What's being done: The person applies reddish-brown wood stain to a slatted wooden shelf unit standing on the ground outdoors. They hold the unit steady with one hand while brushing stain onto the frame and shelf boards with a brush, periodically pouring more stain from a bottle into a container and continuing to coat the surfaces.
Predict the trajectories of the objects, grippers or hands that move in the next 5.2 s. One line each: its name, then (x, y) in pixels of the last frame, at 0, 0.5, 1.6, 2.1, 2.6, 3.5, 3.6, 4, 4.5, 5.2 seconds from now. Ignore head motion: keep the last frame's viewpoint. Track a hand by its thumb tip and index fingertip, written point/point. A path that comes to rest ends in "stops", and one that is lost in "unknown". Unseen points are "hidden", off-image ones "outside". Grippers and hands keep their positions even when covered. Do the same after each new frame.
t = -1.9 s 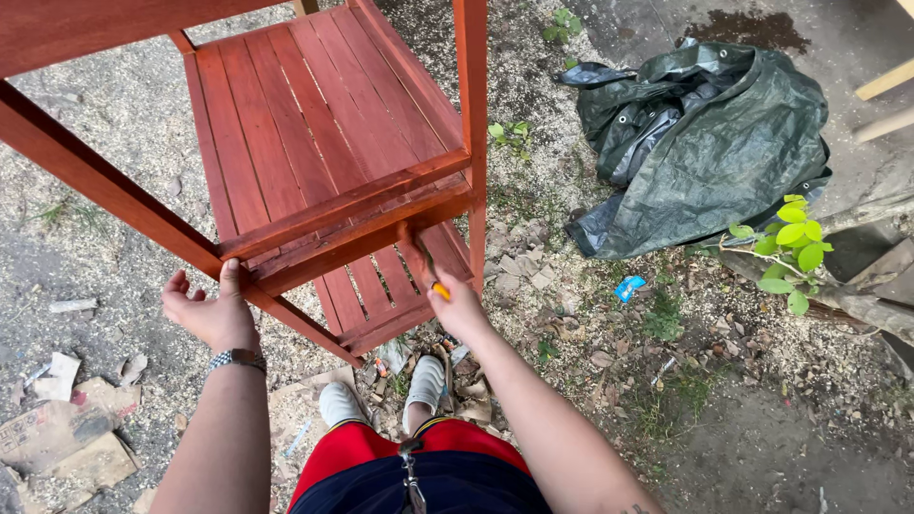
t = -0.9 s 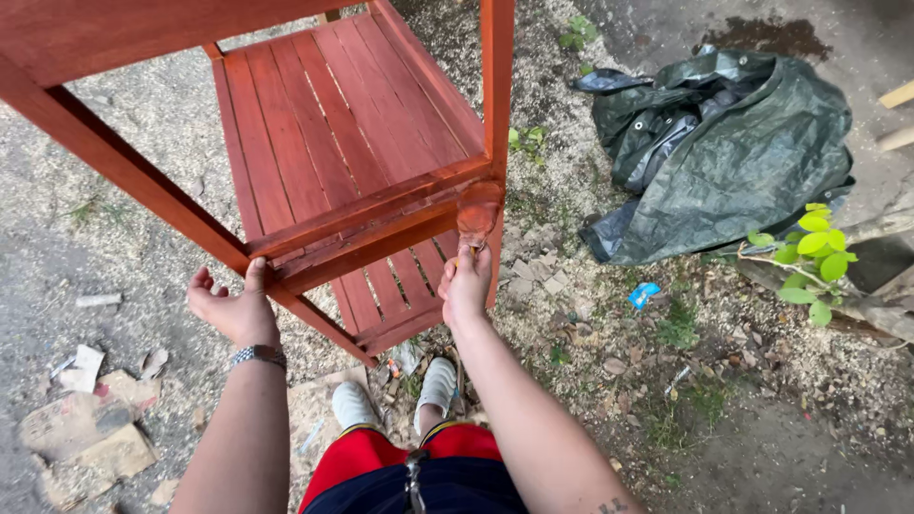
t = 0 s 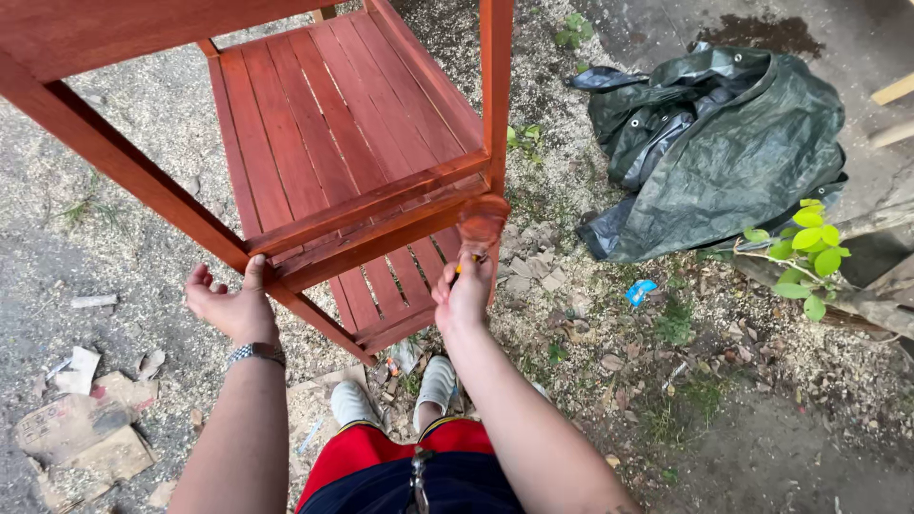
paintbrush with yellow and black handle: (474, 240) (463, 240) (461, 222) (463, 225) (458, 231) (476, 246) (518, 232) (450, 256) (510, 229) (498, 236)
right hand: (465, 254)/(464, 252) (460, 270)/(466, 241) (462, 241)/(471, 215) (477, 240)/(466, 242) (471, 241)/(460, 240) (480, 262)/(486, 231) (515, 257)/(525, 227) (450, 281)/(458, 248) (511, 251)/(523, 222) (493, 253)/(504, 222)

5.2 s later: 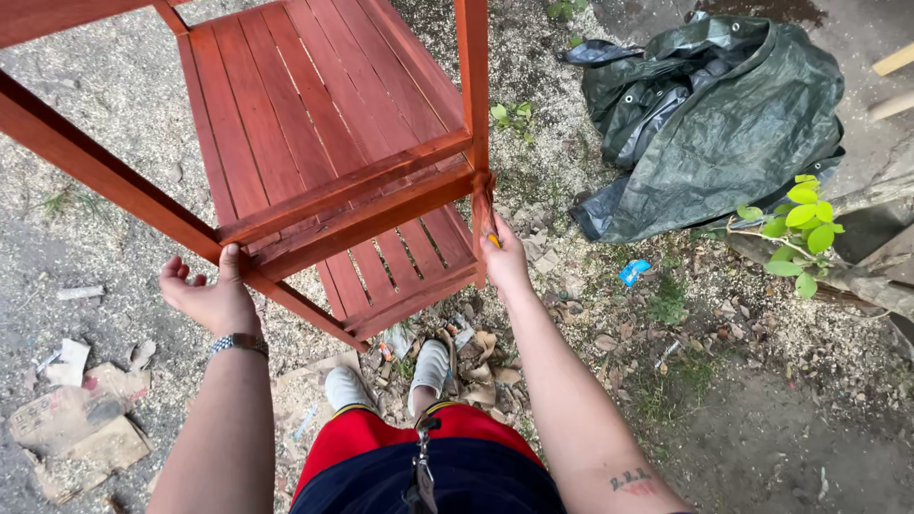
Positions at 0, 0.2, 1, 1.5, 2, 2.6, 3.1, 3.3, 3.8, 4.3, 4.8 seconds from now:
paintbrush with yellow and black handle: (487, 217) (504, 159) (379, 267) (483, 215) (273, 333) (374, 294) (351, 406) (388, 435) (424, 473) (433, 496) outside
left hand: (234, 245)/(176, 254) (234, 246)/(176, 254) (246, 240)/(175, 240) (244, 239)/(174, 230) (252, 241)/(179, 227) (279, 293)/(219, 271) (340, 375)/(283, 339) (343, 410)/(285, 372) (328, 458)/(301, 424) (278, 481)/(270, 443) outside
right hand: (483, 234)/(493, 203) (500, 202)/(512, 169) (378, 290)/(387, 254) (474, 228)/(484, 201) (274, 339)/(272, 309) (369, 332)/(380, 300) (359, 428)/(354, 414) (397, 461)/(390, 448) (433, 487)/(433, 481) (431, 507)/(432, 500) outside

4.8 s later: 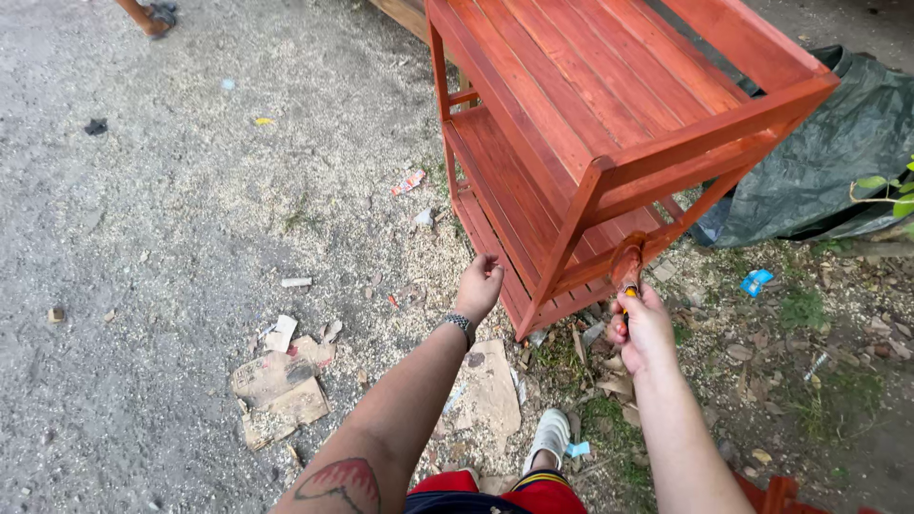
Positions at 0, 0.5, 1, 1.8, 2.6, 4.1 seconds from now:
paintbrush with yellow and black handle: (628, 278) (647, 322) (778, 499) outside outside outside
left hand: (507, 254)/(500, 244) (530, 290)/(525, 278) (653, 424)/(652, 407) outside outside outside
right hand: (622, 293)/(624, 280) (639, 357)/(664, 319) outside outside outside outside

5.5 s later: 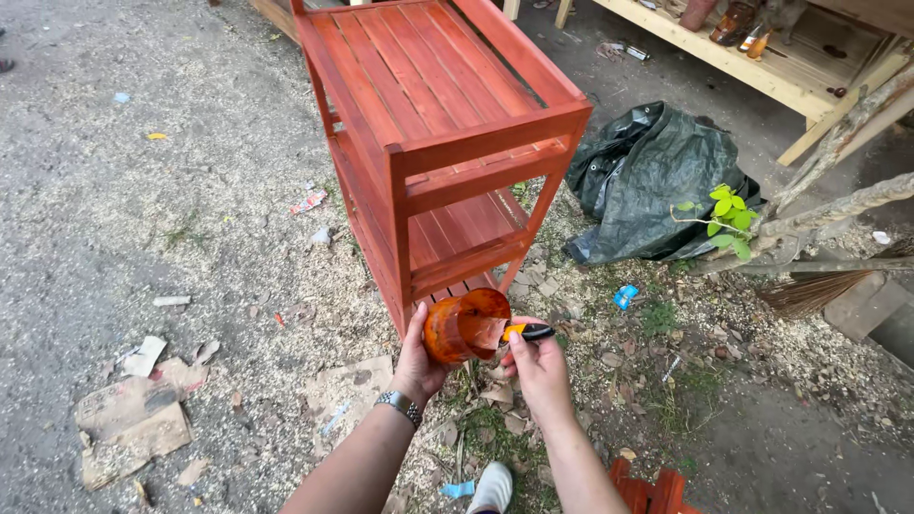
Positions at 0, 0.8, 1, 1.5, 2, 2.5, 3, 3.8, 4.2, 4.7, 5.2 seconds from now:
paintbrush with yellow and black handle: (500, 333) (630, 225) (636, 213) (658, 190) (633, 148) (589, 118) (567, 80) (544, 9) (532, 14) outside (489, 26)
orange-stained cut plastic container: (466, 326) (593, 231) (601, 218) (623, 198) (610, 161) (573, 130) (550, 97) (504, 60) (489, 59) (475, 49) (492, 72)
left hand: (419, 302)/(453, 300) (550, 210)/(576, 213) (565, 197)/(587, 203) (591, 182)/(614, 192) (579, 155)/(594, 157) (547, 131)/(558, 131) (527, 91)/(535, 91) (482, 52)/(483, 52) (469, 53)/(462, 55) (461, 48)/(451, 50) (492, 77)/(473, 81)
right hand: (513, 335)/(512, 320) (631, 214)/(626, 202) (641, 201)/(634, 191) (658, 179)/(654, 175) (631, 141)/(625, 137) (586, 111)/(580, 111) (568, 76)/(565, 74) (549, 8)/(544, 6) (538, 11)/(536, 9) outside outside/(481, 12)

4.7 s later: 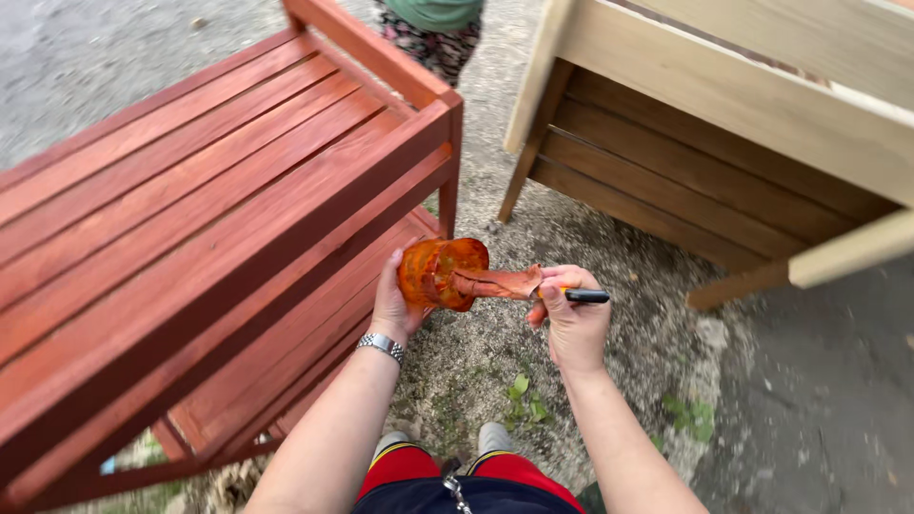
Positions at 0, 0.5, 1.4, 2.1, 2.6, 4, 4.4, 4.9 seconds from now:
paintbrush with yellow and black handle: (526, 286) (487, 275) (332, 376) (299, 383) (303, 383) (279, 451) (315, 374) (273, 378)
orange-stained cut plastic container: (441, 274) (363, 321) (192, 438) (141, 457) (149, 458) (289, 433) (256, 454) (209, 508)
left hand: (398, 251)/(420, 239) (303, 327)/(321, 298) (115, 462)/(110, 417) (72, 478)/(45, 431) (95, 470)/(58, 428) (233, 469)/(263, 421) (204, 495)/(233, 444) outside/(189, 498)
right hand: (551, 286)/(550, 288) (540, 248)/(516, 248) (378, 332)/(357, 353) (339, 335)/(321, 359) (345, 340)/(324, 361) (296, 447)/(294, 443) (352, 335)/(344, 350) (307, 357)/(301, 360)

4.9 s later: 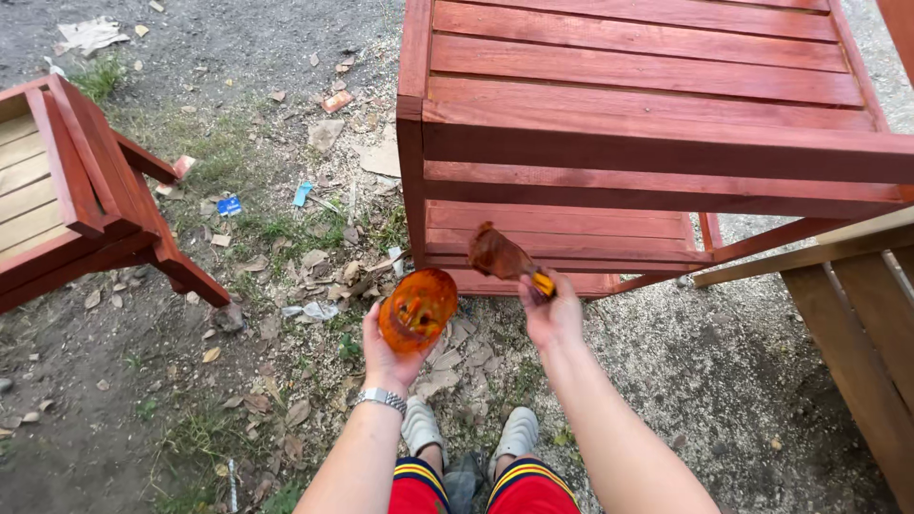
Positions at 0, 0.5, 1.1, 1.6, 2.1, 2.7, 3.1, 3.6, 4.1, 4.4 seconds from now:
paintbrush with yellow and black handle: (514, 264) (479, 260) (493, 267) (685, 275) (607, 275) (593, 280) (701, 266) (541, 228) (446, 191) (502, 198)
orange-stained cut plastic container: (417, 310) (409, 335) (450, 324) (496, 307) (491, 310) (511, 317) (502, 318) (452, 296) (435, 279) (441, 272)
left hand: (376, 303)/(407, 290) (367, 329)/(396, 317) (413, 315)/(438, 307) (462, 296)/(484, 288) (463, 307)/(478, 292) (485, 310)/(496, 299) (473, 312)/(486, 300) (415, 302)/(436, 282) (396, 282)/(418, 262) (401, 274)/(423, 257)
right hand: (554, 273)/(545, 271) (484, 283)/(481, 275) (498, 289)/(495, 279) (683, 282)/(684, 280) (605, 295)/(606, 292) (593, 290)/(595, 289) (693, 268)/(696, 274) (557, 234)/(555, 234) (450, 188)/(450, 186) (508, 197)/(509, 196)

